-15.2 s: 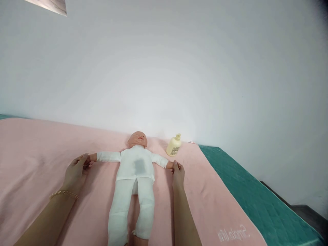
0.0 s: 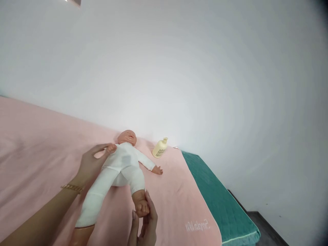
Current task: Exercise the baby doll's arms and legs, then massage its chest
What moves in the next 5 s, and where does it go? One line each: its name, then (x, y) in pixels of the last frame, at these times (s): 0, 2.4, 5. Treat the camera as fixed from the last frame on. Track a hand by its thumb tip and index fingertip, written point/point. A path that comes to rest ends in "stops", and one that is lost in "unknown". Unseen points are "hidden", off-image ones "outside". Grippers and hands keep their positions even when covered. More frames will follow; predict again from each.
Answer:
left hand: (112, 149)/(111, 146) (109, 156)/(110, 151) (113, 161)/(117, 157)

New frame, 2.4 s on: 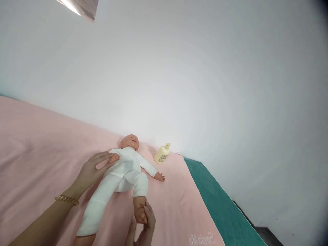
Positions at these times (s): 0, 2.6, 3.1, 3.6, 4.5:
left hand: (113, 161)/(113, 156) (116, 167)/(119, 163) (116, 160)/(116, 158) (104, 156)/(104, 153) (80, 154)/(84, 156)

